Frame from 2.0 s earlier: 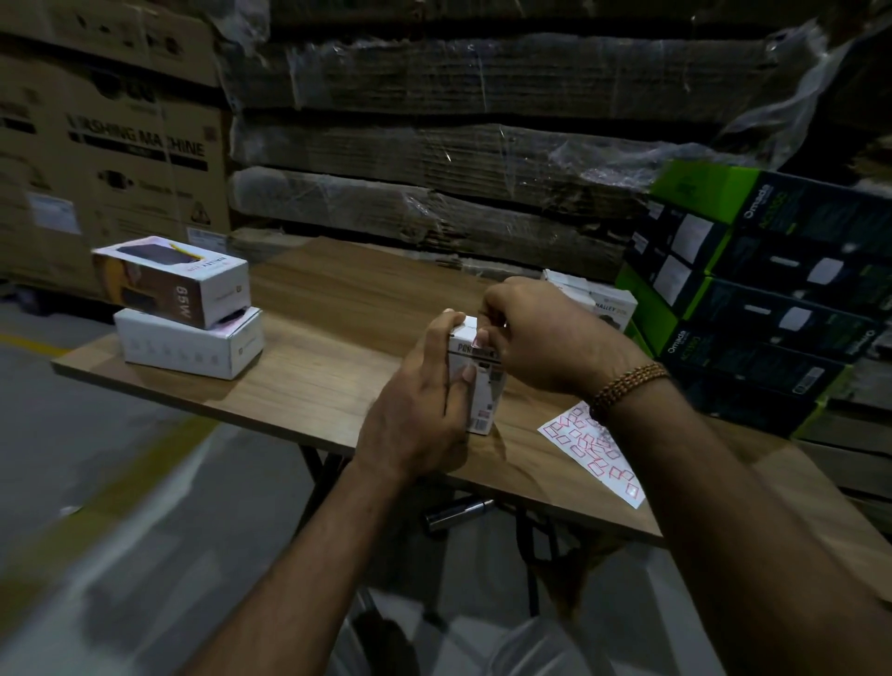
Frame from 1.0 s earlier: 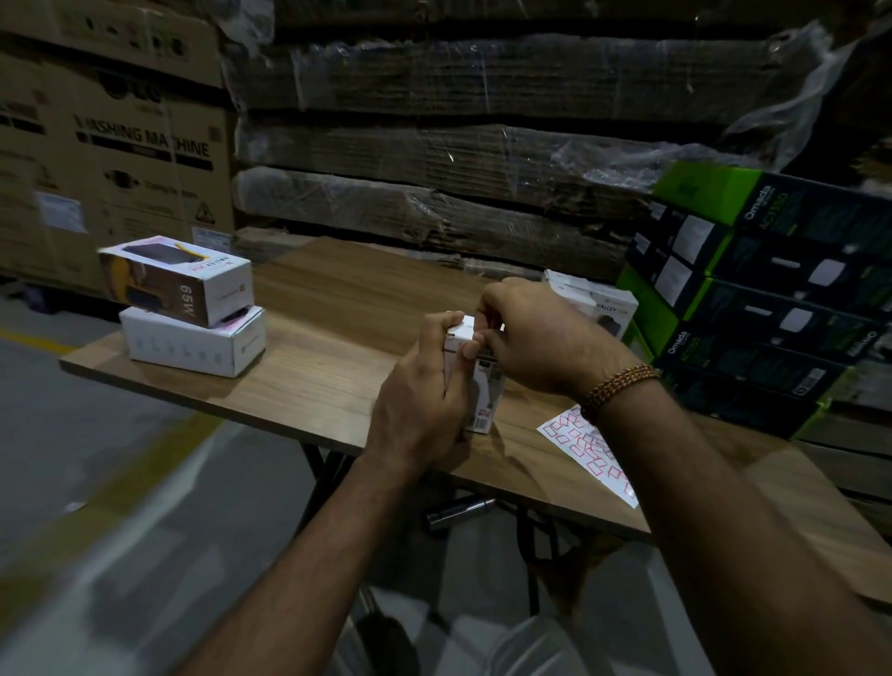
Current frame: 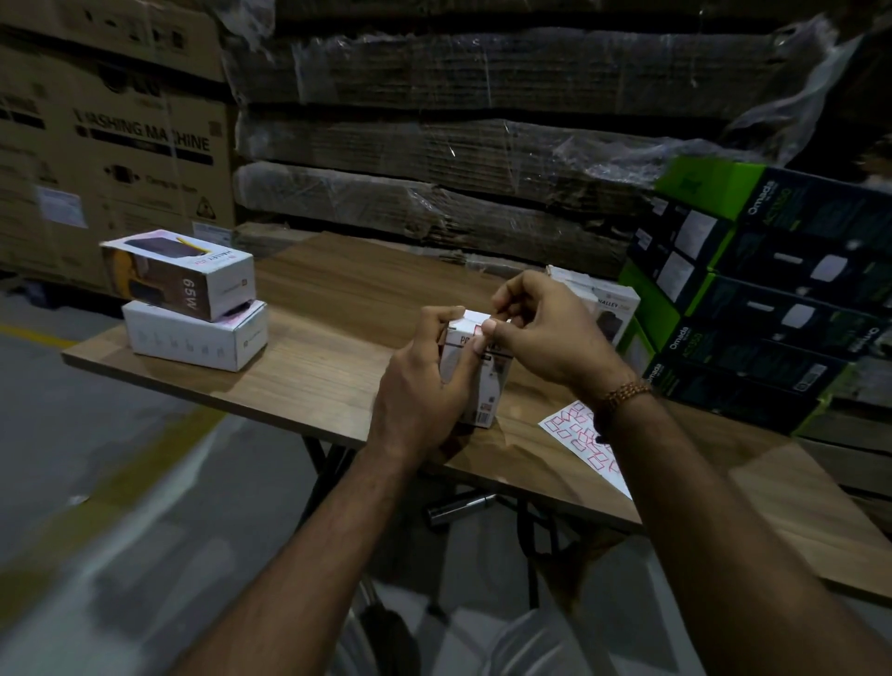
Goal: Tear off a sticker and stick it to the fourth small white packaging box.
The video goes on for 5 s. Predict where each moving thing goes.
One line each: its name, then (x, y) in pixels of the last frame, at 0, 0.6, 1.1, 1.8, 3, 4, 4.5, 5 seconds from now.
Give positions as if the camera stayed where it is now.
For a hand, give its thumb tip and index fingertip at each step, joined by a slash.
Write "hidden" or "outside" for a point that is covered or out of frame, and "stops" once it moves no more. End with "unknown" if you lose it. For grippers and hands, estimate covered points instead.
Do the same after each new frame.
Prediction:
small white Halley 20K box: (478, 371) (473, 370) (473, 370) (473, 371) (468, 369) (480, 356) (512, 370) (509, 367)
left hand: (477, 332)/(453, 307) (474, 337)/(451, 305) (474, 336)/(454, 305) (477, 352)/(455, 307) (477, 354)/(457, 307) (460, 343)/(450, 333) (492, 372)/(476, 334) (491, 368)/(471, 351)
right hand: (484, 322)/(495, 304) (493, 343)/(490, 332) (494, 349)/(487, 327) (500, 355)/(491, 321) (483, 330)/(494, 315) (480, 400)/(517, 328) (523, 366)/(531, 351) (517, 377)/(528, 366)

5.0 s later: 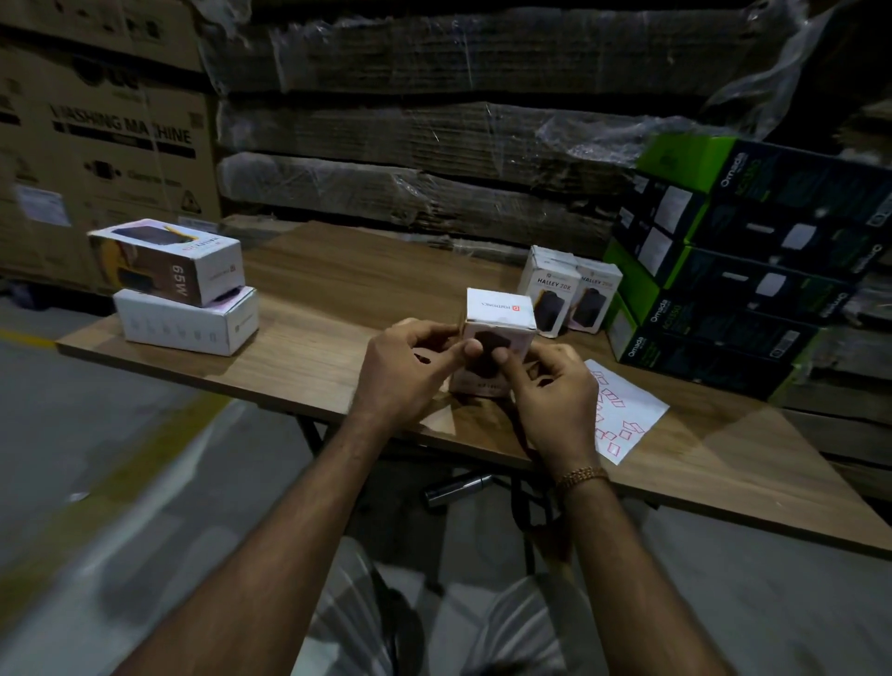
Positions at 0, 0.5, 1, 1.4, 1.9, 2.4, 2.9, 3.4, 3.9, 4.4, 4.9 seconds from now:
white sheet of red-bordered stickers: (616, 407) (616, 407) (588, 401) (613, 410) (597, 407) (600, 406) (603, 409) (602, 409) (604, 423) stops
left hand: (475, 341)/(457, 327) (484, 362)/(447, 308) (557, 383)/(549, 375) (577, 425)/(611, 399) (570, 422)/(605, 400) (571, 427)/(603, 405) (577, 434)/(597, 395) (580, 435)/(599, 397) (604, 440)/(603, 413) (603, 436)/(600, 392) (608, 437)/(597, 392)
right hand: (501, 351)/(512, 340) (495, 354)/(518, 340) (614, 389)/(605, 377) (681, 410)/(656, 395) (653, 430)/(626, 417) (646, 431)/(627, 425) (648, 432)/(627, 427) (643, 432)/(629, 433) (630, 413)/(627, 396) (626, 408)/(616, 403) (624, 400)/(622, 406)

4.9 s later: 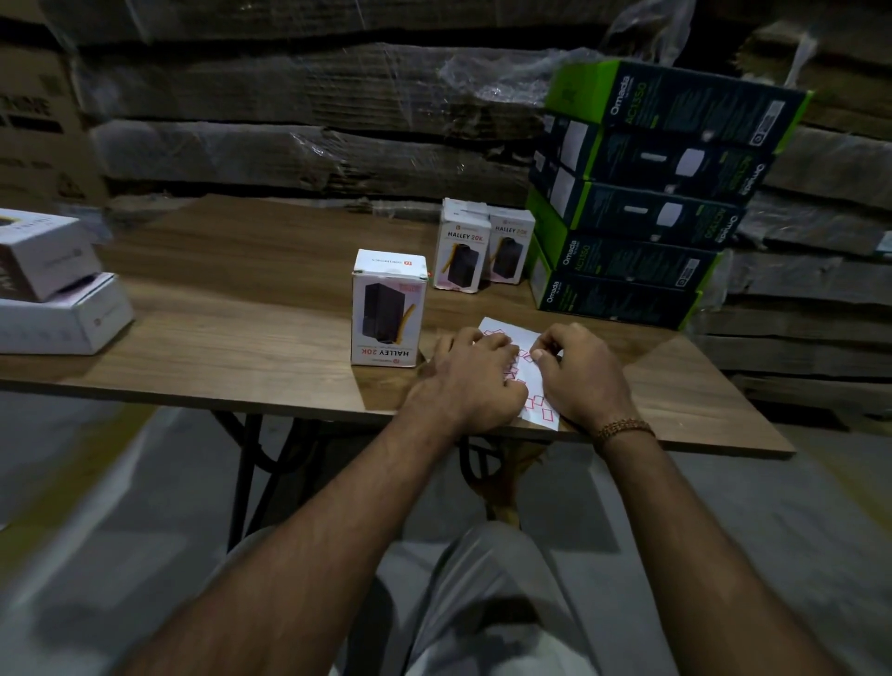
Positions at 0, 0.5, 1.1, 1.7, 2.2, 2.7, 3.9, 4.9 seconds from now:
white sheet of red-bordered stickers: (521, 372) (525, 371) (470, 367) stops
small red-bordered sticker: hidden (548, 346) (536, 342) (420, 271) (386, 266) (381, 267) (384, 269) (390, 273)
left hand: (520, 385)/(513, 342) (516, 384)/(513, 340) (369, 286)/(358, 237) (373, 299)/(379, 261) (377, 294)/(369, 248) (374, 279)/(369, 250) stops
right hand: (538, 346)/(537, 353) (552, 342)/(547, 345) (537, 340)/(540, 342) (428, 264)/(424, 258) (390, 261)/(384, 257) (386, 260)/(383, 250) (394, 261)/(390, 236) (404, 283)/(395, 263)

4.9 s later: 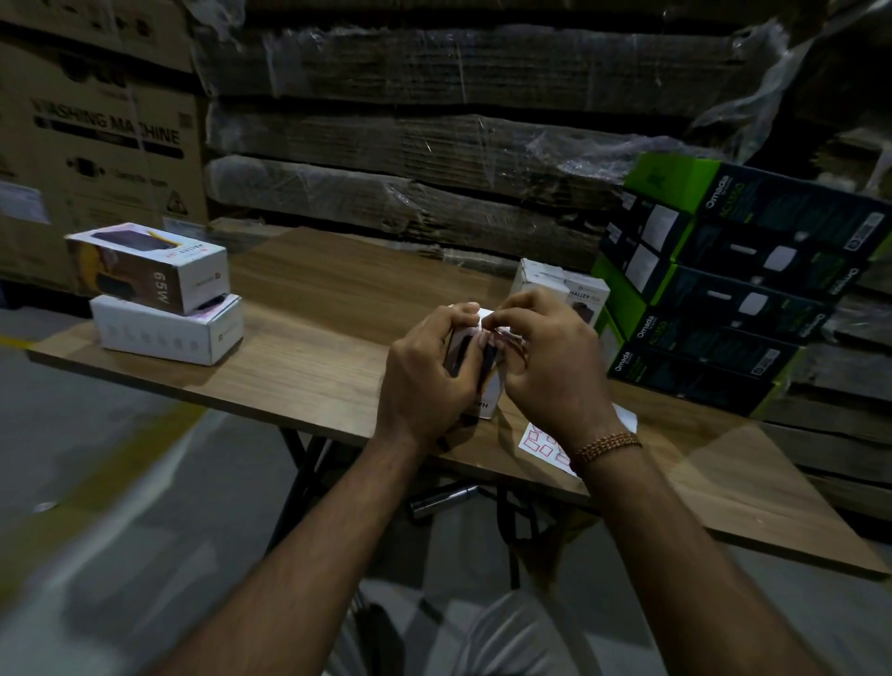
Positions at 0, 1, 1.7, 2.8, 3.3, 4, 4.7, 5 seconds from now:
small white Halley 20K box: (481, 365) (479, 365) (484, 360) (505, 340) (499, 350) (503, 350) (511, 360) (506, 362)
left hand: (480, 335)/(471, 309) (470, 342)/(472, 310) (461, 338)/(466, 295) (467, 345)/(451, 317) (469, 350)/(459, 305) (512, 327)/(500, 290) (520, 351)/(510, 307) (512, 354)/(505, 305)
right hand: (499, 341)/(494, 321) (489, 326)/(496, 316) (491, 353)/(500, 316) (510, 364)/(566, 332) (493, 378)/(530, 361) (499, 373)/(528, 364) (553, 327)/(559, 307) (534, 317)/(520, 310)

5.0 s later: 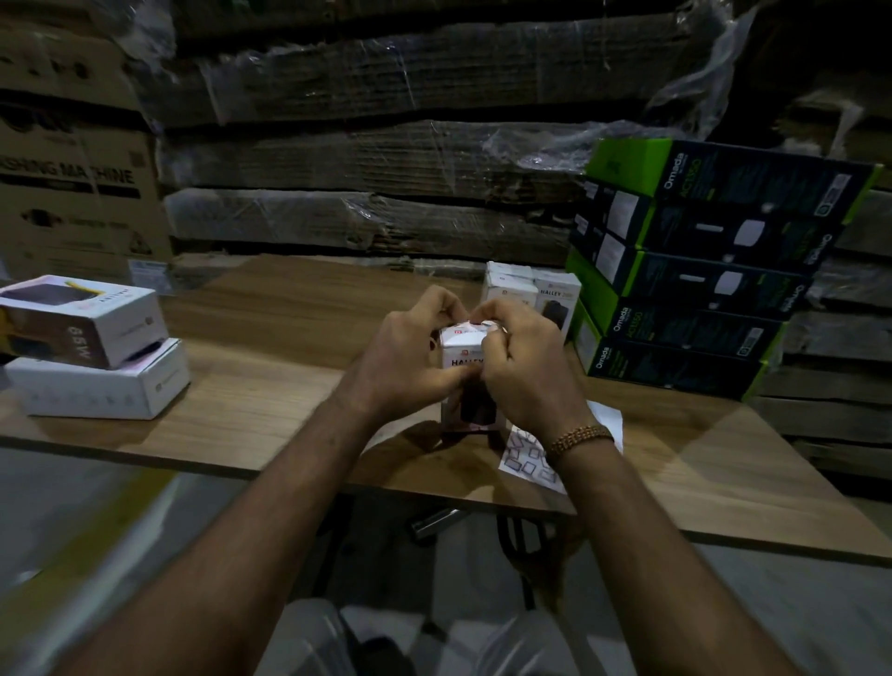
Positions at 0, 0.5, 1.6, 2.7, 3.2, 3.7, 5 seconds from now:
small white Halley 20K box: (470, 378) (475, 382) (477, 380) (477, 381) (477, 379) (466, 358) (457, 345)
left hand: (476, 368)/(462, 317) (486, 374)/(468, 282) (491, 375)/(468, 277) (491, 373)/(485, 321) (492, 377)/(473, 330) (490, 378)/(435, 335) (449, 366)/(418, 334)
right hand: (493, 326)/(478, 320) (500, 330)/(488, 324) (507, 330)/(499, 328) (510, 334)/(509, 314) (510, 332)/(513, 319) (475, 364)/(508, 333) (517, 361)/(507, 355)

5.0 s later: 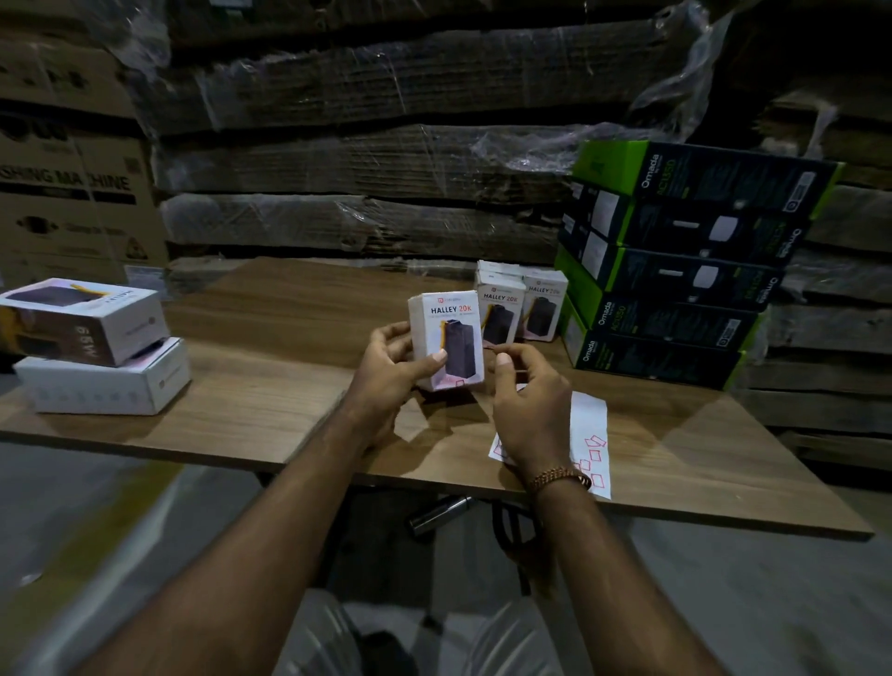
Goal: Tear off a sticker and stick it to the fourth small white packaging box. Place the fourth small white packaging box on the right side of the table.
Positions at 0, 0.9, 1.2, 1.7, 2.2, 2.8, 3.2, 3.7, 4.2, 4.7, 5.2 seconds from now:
small white Halley 20K box: (449, 340) (439, 305) (443, 305) (441, 304) (444, 305) (486, 293) (526, 313) (545, 316) stops
white sheet of red-bordered stickers: (578, 440) (578, 440) (604, 428) (516, 385) (519, 401) stops
left hand: (441, 360)/(411, 330) (428, 325)/(417, 294) (431, 322)/(414, 288) (429, 323)/(415, 293) (434, 321)/(415, 289) (475, 317)/(454, 276) (504, 352)/(492, 292) (484, 339)/(467, 295) (491, 346)/(470, 297) (485, 348)/(467, 304) (483, 347)/(467, 303)
right hand: (505, 353)/(496, 348) (502, 359)/(504, 349) (519, 327)/(523, 308) (511, 326)/(506, 343) (508, 320)/(504, 353) (482, 277)/(532, 218) (518, 303)/(560, 267) (532, 312)/(573, 287) (533, 312)/(570, 288) (538, 346)/(566, 329) (529, 339)/(551, 331)

